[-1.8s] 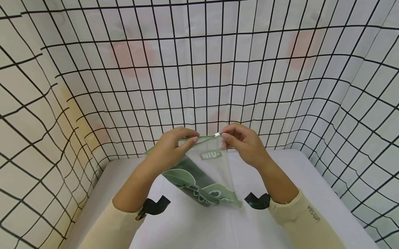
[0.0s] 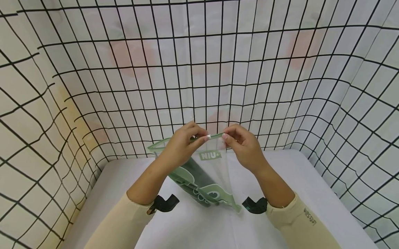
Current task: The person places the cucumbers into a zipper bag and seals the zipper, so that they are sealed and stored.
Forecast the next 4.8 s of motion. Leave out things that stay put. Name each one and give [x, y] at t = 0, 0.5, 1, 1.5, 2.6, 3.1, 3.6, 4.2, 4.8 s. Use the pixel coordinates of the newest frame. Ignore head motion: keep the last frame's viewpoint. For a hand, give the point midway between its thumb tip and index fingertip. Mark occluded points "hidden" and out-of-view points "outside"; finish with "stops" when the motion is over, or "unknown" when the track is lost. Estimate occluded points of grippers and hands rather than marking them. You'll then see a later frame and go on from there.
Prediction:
clear zipper bag with green dinosaur print containing cucumbers: [201, 170] [202, 170] [206, 170] [210, 171] [211, 172] stops
left hand: [212, 138] [206, 140] [198, 141] [190, 143] [170, 148] [169, 149] stops
right hand: [225, 135] [229, 135] [236, 134] [242, 133] [248, 133] stops

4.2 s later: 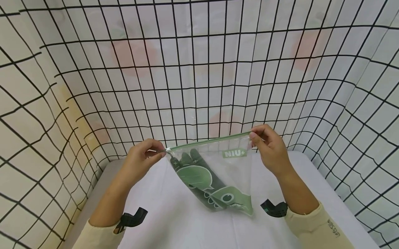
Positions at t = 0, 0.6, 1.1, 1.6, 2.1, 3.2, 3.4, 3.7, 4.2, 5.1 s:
clear zipper bag with green dinosaur print containing cucumbers: [215, 174] [216, 173] [218, 175] [218, 176] [218, 177] [220, 176] [222, 175] [221, 174] [211, 153] [209, 172]
left hand: [167, 153] [169, 152] [169, 154] [170, 157] [169, 161] [177, 158] [173, 157] [173, 157] [173, 133] [184, 187]
right hand: [252, 133] [253, 134] [254, 133] [252, 134] [251, 135] [254, 134] [257, 133] [258, 131] [248, 117] [254, 165]

